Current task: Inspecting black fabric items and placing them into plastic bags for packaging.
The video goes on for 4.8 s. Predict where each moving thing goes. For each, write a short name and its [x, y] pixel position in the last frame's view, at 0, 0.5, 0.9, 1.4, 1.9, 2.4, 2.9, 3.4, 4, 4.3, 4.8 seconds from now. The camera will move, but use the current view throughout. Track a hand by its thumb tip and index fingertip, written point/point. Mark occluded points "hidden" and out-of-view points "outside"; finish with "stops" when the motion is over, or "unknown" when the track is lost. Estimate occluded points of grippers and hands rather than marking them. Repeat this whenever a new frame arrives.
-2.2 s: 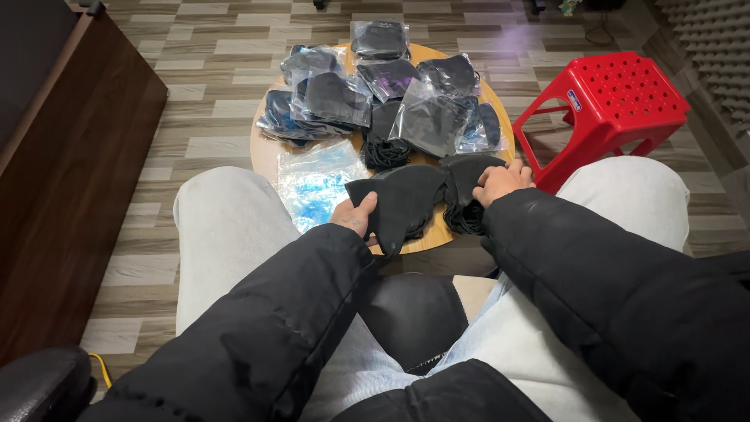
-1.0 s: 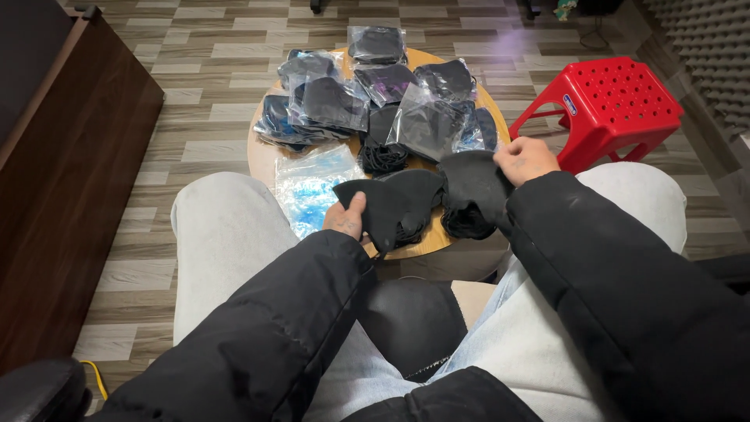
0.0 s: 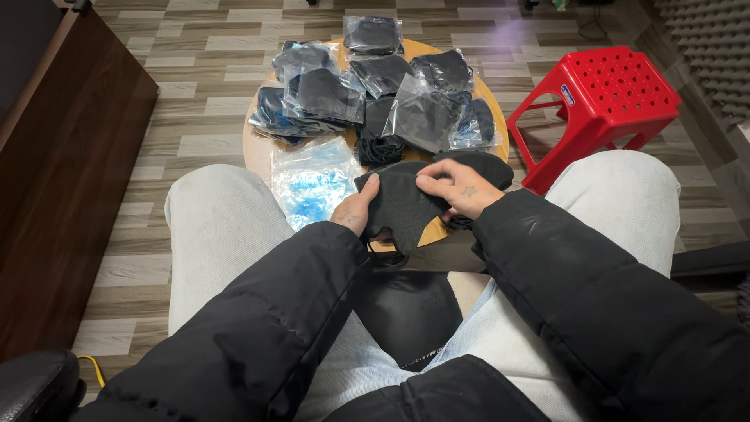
stack of black fabric masks: [396, 207] [402, 200] [402, 202] [382, 205] [383, 209] [384, 208] [384, 207] [384, 206] [382, 202] [388, 207] [397, 207]
black fabric mask: [402, 205] [402, 197] [402, 201] [382, 204] [383, 208] [384, 207] [384, 206] [384, 205] [382, 201] hidden hidden
black fabric mask: [482, 165] [482, 165] [482, 165] [465, 170] [466, 172] [465, 172] [464, 175] [470, 180] [449, 194] [397, 205] [402, 206]
left hand: [389, 170]/[375, 192] [362, 158]/[378, 155] [394, 174]/[396, 181] [370, 189]/[361, 195] [373, 190]/[365, 196] [373, 189]/[363, 195] [372, 188]/[361, 194] [371, 190]/[361, 195] [365, 187]/[358, 194] [386, 182]/[383, 185] [388, 159]/[380, 183]
right hand: [417, 181]/[421, 180] [420, 172]/[414, 187] [417, 172]/[413, 185] [470, 188]/[471, 187] [472, 196]/[471, 191] [473, 190]/[471, 190] [486, 182]/[483, 184] [505, 162]/[505, 159] [465, 168]/[460, 167] [417, 193]/[424, 188] [419, 184]/[427, 180]

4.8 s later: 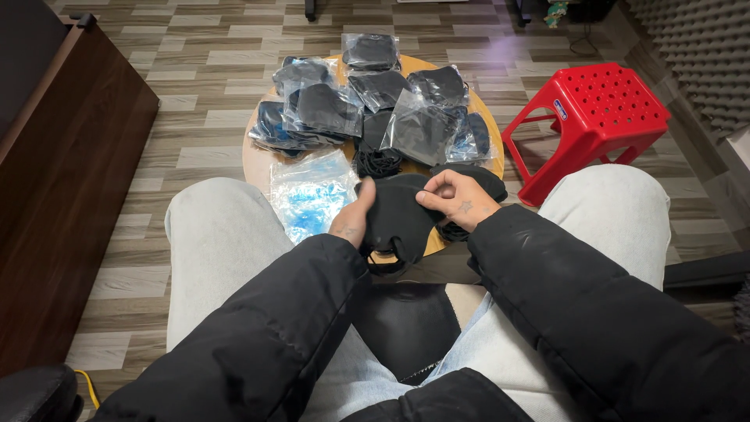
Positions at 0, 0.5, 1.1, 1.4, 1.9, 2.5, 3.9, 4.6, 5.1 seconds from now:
stack of black fabric masks: [395, 219] [402, 211] [401, 213] [378, 214] [382, 216] [384, 218] [396, 218] [398, 212] [400, 211]
black fabric mask: [400, 218] [402, 208] [401, 212] [378, 213] [381, 215] [383, 216] hidden hidden hidden
black fabric mask: [482, 179] [482, 179] [482, 179] [482, 179] [457, 186] [459, 189] [400, 215] stops
left hand: [386, 172]/[378, 195] [360, 171]/[376, 164] [394, 191]/[396, 197] [357, 199]/[350, 204] [367, 199]/[358, 203] [370, 200]/[362, 203] [388, 183]/[384, 204] [355, 169]/[376, 167] [377, 169]/[390, 181]
right hand: [416, 196]/[425, 193] [419, 185]/[415, 197] [417, 185]/[415, 196] [463, 189]/[465, 192] [470, 202]/[470, 201] [497, 178]/[498, 172] [417, 194]/[424, 189] [415, 182]/[408, 196] [414, 184]/[413, 198]

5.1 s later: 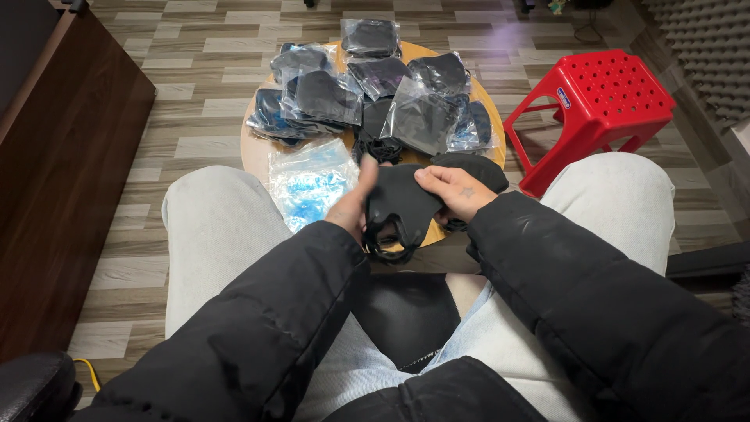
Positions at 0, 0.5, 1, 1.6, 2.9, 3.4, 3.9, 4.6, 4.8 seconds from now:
stack of black fabric masks: [401, 203] [381, 207] [388, 208] [384, 206] [401, 203] [401, 202] [390, 203] [384, 209] [384, 209]
black fabric mask: [401, 202] [381, 205] [389, 207] [383, 205] hidden hidden hidden hidden hidden
black fabric mask: [478, 169] [478, 169] [462, 176] [465, 182] [403, 204] [399, 196] [390, 199] [380, 205] [380, 205]
left hand: [378, 159]/[391, 172] [366, 189]/[358, 193] [382, 190]/[374, 192] [371, 186]/[362, 191] [367, 159]/[379, 164] [356, 154]/[378, 154] [376, 190]/[366, 194] [373, 191]/[355, 192] [374, 191]/[355, 192]
right hand: [416, 175]/[414, 190] [469, 185]/[469, 186] [478, 191]/[478, 190] [497, 162]/[495, 158] [420, 177]/[418, 190] [417, 174]/[412, 187] [448, 171]/[450, 175] [470, 195]/[471, 192] [470, 193]/[471, 192]

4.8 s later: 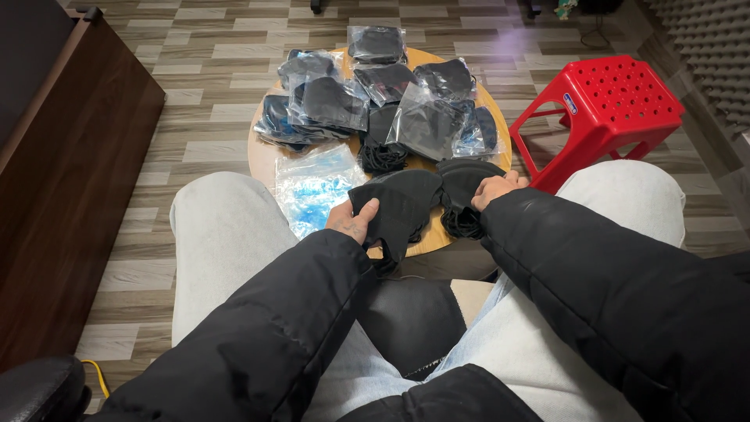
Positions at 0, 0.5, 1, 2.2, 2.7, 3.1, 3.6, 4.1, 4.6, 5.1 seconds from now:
stack of black fabric masks: [390, 215] [391, 212] [392, 211] [402, 213] [409, 209] [410, 209] [388, 210] [388, 212] stops
black fabric mask: [468, 182] [467, 186] [470, 184] [416, 211] [416, 204] [416, 206] [389, 210] [388, 210] [390, 210] hidden
black fabric mask: hidden hidden hidden [483, 175] [483, 175] [483, 175] [483, 175] [465, 181] [472, 180] [414, 209]
left hand: [381, 197]/[362, 197] [380, 195]/[365, 196] [379, 194]/[365, 196] [394, 179]/[390, 196] [367, 164]/[384, 159] [370, 167]/[386, 166] [366, 192]/[361, 199] [372, 194]/[359, 199] [371, 194]/[361, 200] [385, 194]/[382, 200]
right hand: [477, 198]/[478, 197] [500, 185]/[509, 168] [512, 166]/[505, 162] [423, 191]/[430, 187] [419, 177]/[414, 187] [418, 181]/[415, 195] [454, 183]/[461, 185] [476, 203]/[475, 197] [495, 175]/[495, 164] [428, 200]/[429, 191]

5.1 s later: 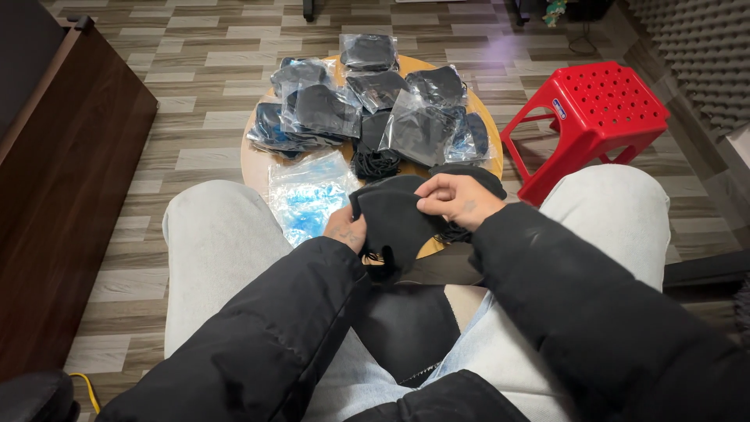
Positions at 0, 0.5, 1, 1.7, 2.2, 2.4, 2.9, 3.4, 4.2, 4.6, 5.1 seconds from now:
stack of black fabric masks: [386, 220] [395, 222] [399, 215] [408, 232] [418, 204] [422, 198] [420, 198] [418, 198] [418, 196] [418, 195] [409, 199]
black fabric mask: [396, 218] [401, 224] [398, 217] [406, 233] [416, 204] hidden [434, 207] [433, 217] [433, 225] [427, 219] [410, 214]
clear plastic bag: [311, 196] [311, 196] [311, 196] [311, 196] [311, 196] [311, 196] [315, 200] [320, 202] [318, 200] [324, 189] [346, 171]
left hand: [378, 200]/[375, 206] [389, 173]/[388, 204] [359, 170]/[375, 175] [395, 208]/[390, 195] [378, 195]/[369, 193] [336, 210]/[322, 208] [338, 236]/[326, 239] [329, 223]/[315, 223] [282, 204]/[288, 201] [302, 193]/[294, 187] [343, 176]/[332, 164]
right hand: [421, 205]/[421, 196] [420, 206]/[427, 202] [416, 187]/[414, 203] [410, 196]/[410, 203] [415, 191]/[422, 194] [421, 188]/[429, 189] [422, 184]/[430, 186] [419, 184]/[427, 184] [419, 183]/[426, 184] [415, 184]/[422, 185] [403, 186]/[408, 189]

